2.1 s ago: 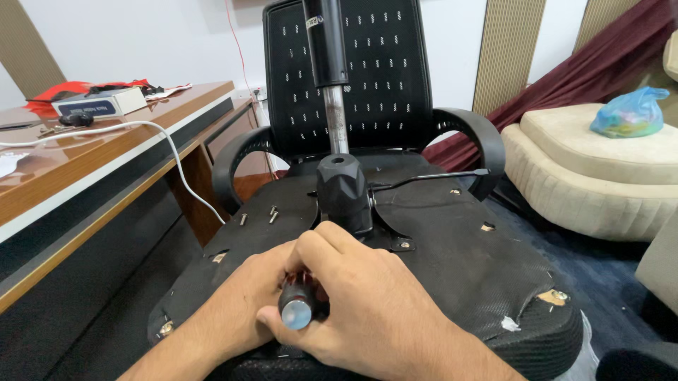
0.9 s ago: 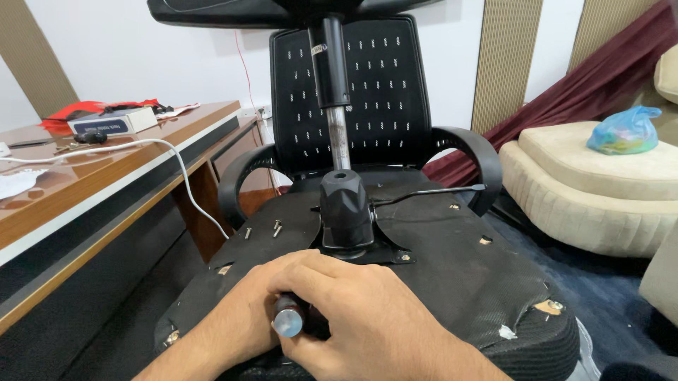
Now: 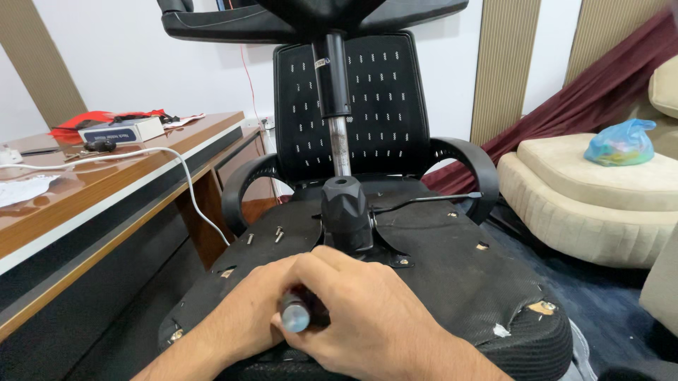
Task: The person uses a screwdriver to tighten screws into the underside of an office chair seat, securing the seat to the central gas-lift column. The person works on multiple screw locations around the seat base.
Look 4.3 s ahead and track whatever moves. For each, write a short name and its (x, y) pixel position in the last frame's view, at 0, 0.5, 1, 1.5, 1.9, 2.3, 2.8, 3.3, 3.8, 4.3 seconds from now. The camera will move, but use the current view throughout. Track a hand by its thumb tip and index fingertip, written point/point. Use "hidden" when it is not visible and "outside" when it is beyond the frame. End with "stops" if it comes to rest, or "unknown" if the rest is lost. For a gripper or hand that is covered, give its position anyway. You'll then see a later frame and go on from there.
red and black screwdriver: (296, 308) (291, 292) (289, 303) (299, 296) (301, 301) (293, 302) (297, 307) (294, 308) (305, 297) (294, 291)
left hand: (311, 316)/(321, 281) (315, 310)/(331, 272) (309, 319)/(325, 277) (308, 315)/(322, 281) (314, 311)/(323, 286) (308, 315)/(322, 281) (306, 310)/(331, 278) (303, 312)/(328, 277) (320, 305)/(322, 284) (315, 309)/(323, 275)
right hand: (278, 325)/(289, 290) (286, 310)/(275, 267) (293, 326)/(273, 280) (282, 314)/(284, 277) (273, 322)/(305, 287) (281, 327)/(288, 285) (297, 330)/(284, 293) (301, 331)/(284, 294) (273, 315)/(307, 279) (292, 316)/(273, 269)

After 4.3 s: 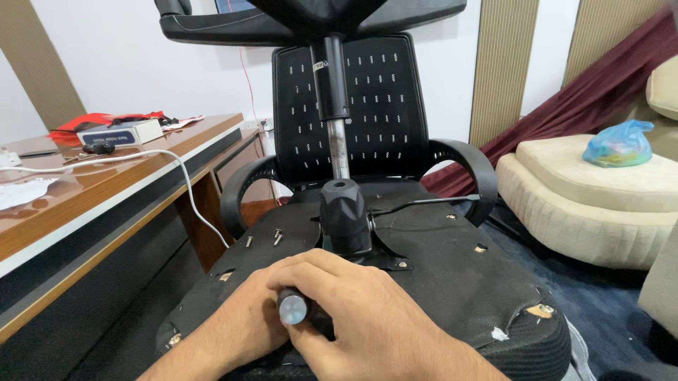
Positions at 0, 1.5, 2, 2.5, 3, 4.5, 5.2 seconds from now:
red and black screwdriver: (293, 303) (288, 311) (301, 310) (286, 315) (286, 314) (287, 310) (304, 307)
left hand: (314, 318)/(323, 284) (305, 311)/(325, 278) (316, 320)/(318, 293) (303, 328)/(325, 282) (306, 320)/(327, 275) (302, 317)/(324, 286) (321, 315)/(320, 290)
right hand: (291, 327)/(272, 280) (292, 329)/(271, 287) (272, 330)/(300, 289) (291, 336)/(270, 293) (296, 334)/(272, 293) (293, 329)/(275, 292) (272, 336)/(312, 292)

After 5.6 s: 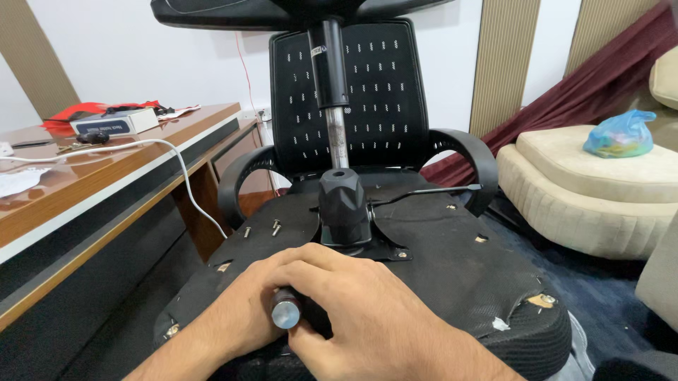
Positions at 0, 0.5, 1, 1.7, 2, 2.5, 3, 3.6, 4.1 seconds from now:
red and black screwdriver: (287, 305) (290, 302) (295, 300) (288, 295) (307, 293) (317, 289) (289, 294) (291, 289) (299, 303)
left hand: (305, 313)/(326, 274) (307, 308)/(331, 271) (306, 312)/(319, 279) (303, 302)/(328, 271) (310, 308)/(311, 287) (318, 302)/(326, 273) (309, 309)/(327, 273) (311, 307)/(324, 273) (309, 312)/(326, 280)
right hand: (295, 332)/(269, 287) (287, 327)/(280, 284) (274, 324)/(282, 280) (292, 317)/(272, 277) (271, 312)/(312, 280) (280, 302)/(320, 274) (280, 310)/(266, 268) (277, 308)/(271, 270) (275, 333)/(281, 290)

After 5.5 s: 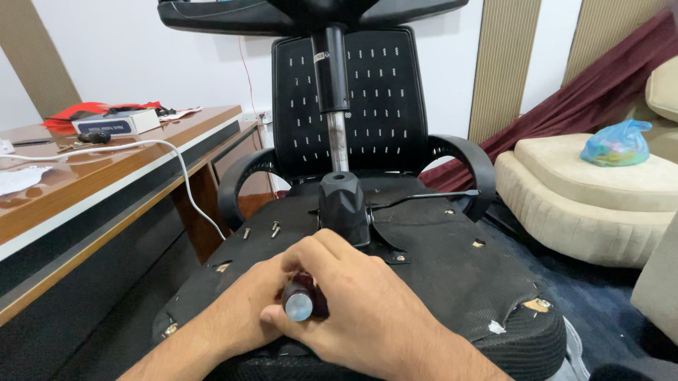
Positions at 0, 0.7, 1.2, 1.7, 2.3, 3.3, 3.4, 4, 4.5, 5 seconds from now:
red and black screwdriver: (299, 294) (286, 303) (285, 309) (296, 296) (302, 297) (294, 283) (306, 288) (301, 294) (304, 293) (287, 300)
left hand: (313, 310)/(320, 276) (298, 308)/(325, 273) (297, 309)/(324, 270) (313, 311)/(324, 276) (318, 315)/(319, 283) (312, 299)/(319, 273) (315, 302)/(318, 279) (314, 304)/(315, 285) (321, 297)/(326, 273) (305, 306)/(323, 279)
right hand: (262, 317)/(286, 272) (296, 323)/(273, 282) (286, 331)/(271, 290) (263, 316)/(284, 271) (272, 314)/(305, 279) (268, 305)/(294, 267) (271, 312)/(320, 274) (266, 316)/(307, 279) (270, 313)/(307, 278) (289, 320)/(270, 285)

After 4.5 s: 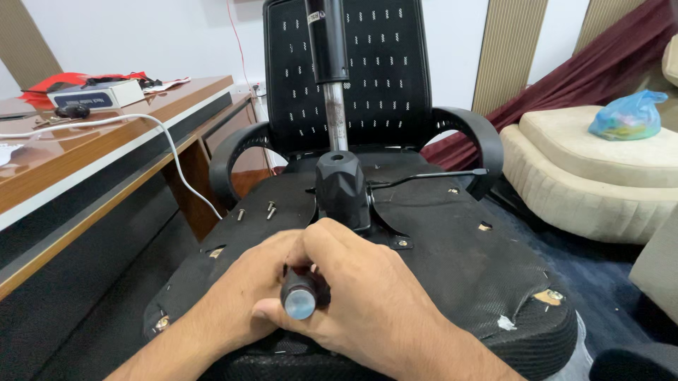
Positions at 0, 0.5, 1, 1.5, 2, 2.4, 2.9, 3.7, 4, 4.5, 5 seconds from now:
red and black screwdriver: (300, 290) (280, 302) (297, 305) (297, 270) (277, 245) (293, 249) (377, 182) (334, 201) (337, 203) (298, 163) (273, 164)
left hand: (319, 288)/(324, 263) (302, 298)/(321, 269) (311, 294)/(320, 266) (326, 280)/(320, 261) (290, 272)/(296, 269) (300, 274)/(313, 260) (321, 267)/(288, 229) (307, 257)/(294, 239) (306, 260)/(297, 255) (301, 236)/(296, 239) (291, 227)/(299, 247)
right hand: (263, 314)/(304, 272) (283, 325)/(261, 285) (275, 335)/(262, 281) (253, 294)/(309, 257) (283, 269)/(270, 226) (263, 270)/(282, 239) (338, 175)/(357, 186) (293, 210)/(312, 208) (297, 208)/(314, 208) (280, 179)/(278, 154) (263, 193)/(279, 172)

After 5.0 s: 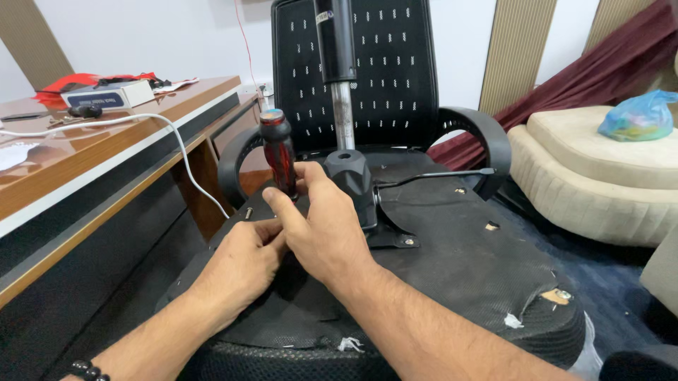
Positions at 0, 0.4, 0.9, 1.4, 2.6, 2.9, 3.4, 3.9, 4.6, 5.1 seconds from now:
red and black screwdriver: (281, 164) (265, 161) (270, 161) (269, 175) (396, 250) (384, 240) (393, 250) (406, 226) (411, 212) (411, 217)
left hand: (298, 226)/(305, 245) (292, 236)/(291, 246) (296, 236)/(292, 241) (294, 247)/(292, 256) (366, 260)/(386, 238) (365, 254)/(383, 233) (369, 262)/(394, 222) (382, 243)/(390, 211) (392, 259)/(385, 203) (396, 257)/(389, 207)
right hand: (271, 192)/(286, 172) (271, 195)/(281, 181) (281, 200)/(285, 185) (267, 211)/(272, 180) (360, 248)/(372, 221) (359, 250)/(368, 217) (368, 257)/(403, 240) (379, 231)/(396, 189) (397, 230)/(406, 194) (393, 230)/(408, 201)

